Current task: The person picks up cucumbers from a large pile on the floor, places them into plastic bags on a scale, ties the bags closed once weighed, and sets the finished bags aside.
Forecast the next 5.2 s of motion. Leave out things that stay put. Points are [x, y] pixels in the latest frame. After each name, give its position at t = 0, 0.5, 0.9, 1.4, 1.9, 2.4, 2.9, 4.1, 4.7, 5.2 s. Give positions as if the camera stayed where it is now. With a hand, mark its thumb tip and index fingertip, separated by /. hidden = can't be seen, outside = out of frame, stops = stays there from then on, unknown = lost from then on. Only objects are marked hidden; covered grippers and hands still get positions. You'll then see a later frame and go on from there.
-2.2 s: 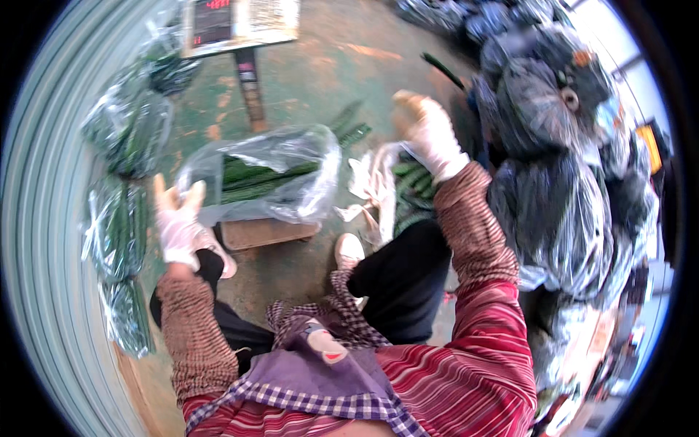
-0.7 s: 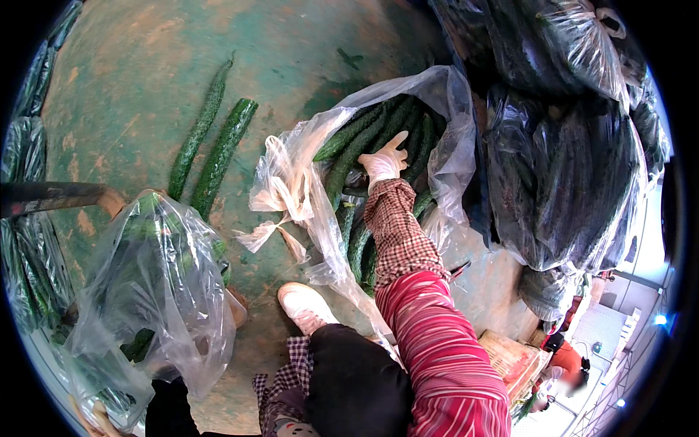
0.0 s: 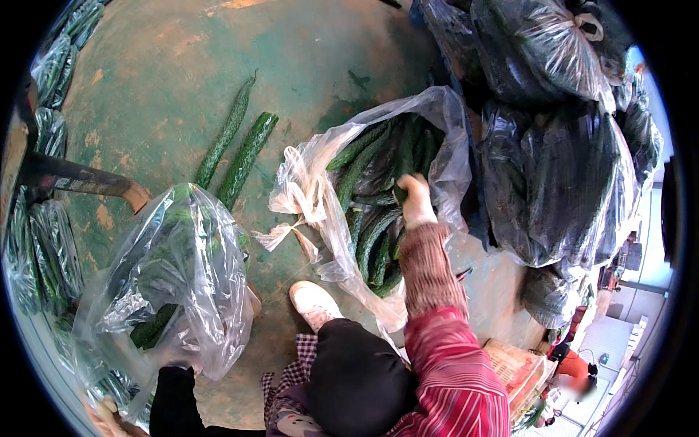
clear plastic bag of cucumbers: [169, 284] [147, 333] [133, 356] [163, 291] [178, 267] [124, 343] [139, 317] [146, 328] [183, 255] [153, 280]
long green cucumber: [405, 158] [328, 233] [147, 360] [155, 366] [155, 366] hidden hidden hidden hidden hidden
left hand: [104, 407]/[94, 400] [87, 399]/[83, 377] [94, 412]/[77, 381] [110, 366]/[110, 361] [129, 388]/[133, 380] unknown
right hand: [399, 188]/[400, 177] [445, 298]/[396, 251] [197, 296]/[176, 260] [232, 285]/[232, 263] [288, 253]/[288, 222] [57, 300]/[67, 302] [113, 303]/[107, 294] [62, 328]/[70, 333] [205, 288]/[206, 287] [128, 343]/[118, 327]

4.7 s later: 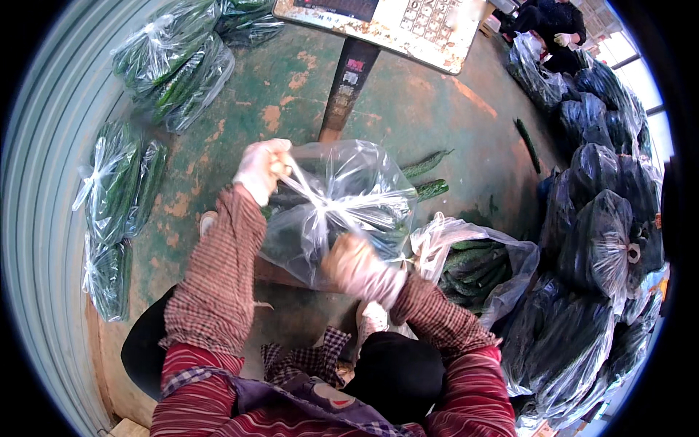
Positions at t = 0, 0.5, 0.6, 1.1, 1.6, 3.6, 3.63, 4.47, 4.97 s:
clear plastic bag of cucumbers: [333, 210] [328, 205] [326, 204] [320, 215] [336, 197] [105, 270] [107, 269] [107, 274] [83, 277]
left hand: [284, 144]/[285, 146] [307, 247]/[316, 249] [306, 235]/[319, 239] [250, 163]/[244, 148] [47, 238]/[50, 233] [93, 328]/[98, 317] [96, 332]/[100, 321] [93, 335]/[93, 326] [84, 322]/[86, 317]
right hand: [354, 247]/[356, 247] [316, 225]/[297, 204] [324, 224]/[311, 221] [370, 268]/[358, 251] [433, 244]/[427, 230] [119, 256]/[117, 246] [128, 256]/[124, 247] [109, 272]/[98, 266] [80, 288]/[67, 270]

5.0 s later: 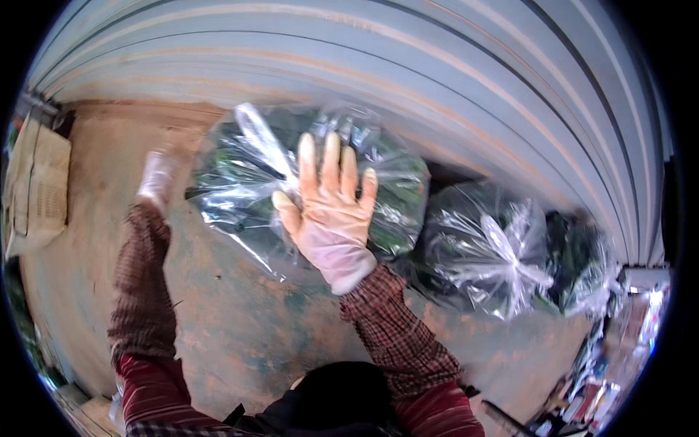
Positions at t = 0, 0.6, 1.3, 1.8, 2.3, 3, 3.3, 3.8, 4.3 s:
clear plastic bag of cucumbers: [306, 188] outside stops
left hand: [187, 147]/[198, 140] [355, 191]/[367, 139] [327, 316]/[325, 317] [471, 395]/[460, 391] outside unknown
right hand: [281, 191]/[314, 138] [475, 238]/[502, 218] outside outside outside outside outside unknown

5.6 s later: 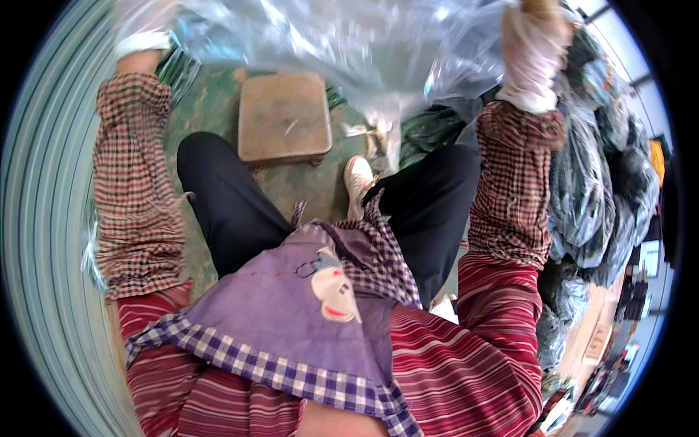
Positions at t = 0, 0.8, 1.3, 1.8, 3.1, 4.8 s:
clear plastic bag: [344, 49] [272, 122] [277, 135] [287, 133] [294, 143] [294, 147]
dark green cucumber: hidden hidden [440, 136] [439, 135] [456, 214] [456, 214]
left hand: outside [189, 101]/[190, 93] [195, 63]/[206, 63] [233, 80]/[227, 76] [236, 90]/[237, 87] [230, 101]/[244, 93]
right hand: [485, 10]/outside [383, 52]/[378, 36] [418, 163]/[414, 165] [435, 141]/[433, 144] [414, 126]/[433, 126] [434, 171]/[436, 168]

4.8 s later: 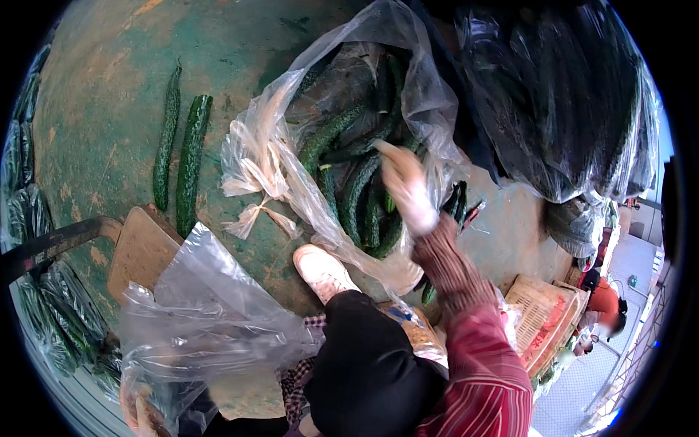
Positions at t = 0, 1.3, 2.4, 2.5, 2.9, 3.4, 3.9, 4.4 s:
clear plastic bag: [208, 322] [202, 329] [142, 342] [132, 339] [131, 316] [123, 313] [116, 339] [125, 395]
bumpy dark green cucumber: [355, 194] [359, 166] [156, 305] stops
pair of long cucumbers: [180, 151] [180, 151] [180, 151] [180, 151] [180, 151] [204, 158] [217, 129] hidden
left hand: [148, 409]/[137, 387] [138, 413]/[132, 393] [144, 398]/[157, 405] [144, 404]/[154, 404] [138, 412]/[145, 404] [121, 416]/[132, 408] [117, 421]/[117, 401] [109, 406]/[109, 389]
right hand: [388, 165]/[386, 151] [350, 219]/[319, 183] [124, 341]/[134, 335] [131, 199]/[141, 192] [201, 160]/[155, 169] [234, 165]/[185, 143] [253, 124]/[196, 82] [132, 431]/[76, 377]

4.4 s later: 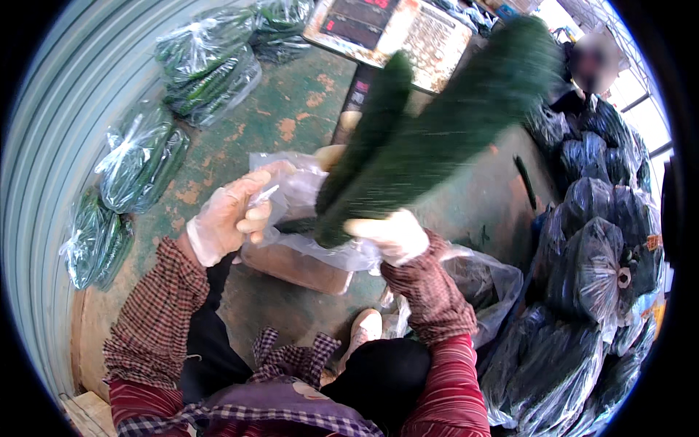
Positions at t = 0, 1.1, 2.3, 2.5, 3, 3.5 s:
clear plastic bag: [300, 208] [341, 219] [347, 216] [356, 225] [303, 210] [290, 208]
pair of long cucumbers: [410, 147] [301, 215] stops
pair of cucumbers, one lighter and one darker: hidden [432, 342] [443, 333] [455, 318] [295, 182] [299, 222]
left hand: [260, 171]/[283, 178] [258, 199]/[268, 170] [272, 207]/[282, 185] [280, 208]/[291, 192] [208, 202]/[227, 174] [218, 203]/[228, 171]
right hand: [342, 238]/[338, 154] [431, 324]/[425, 327] [446, 330]/[443, 325] [444, 319]/[454, 299] [291, 206]/[294, 177] [331, 244]/[318, 208]

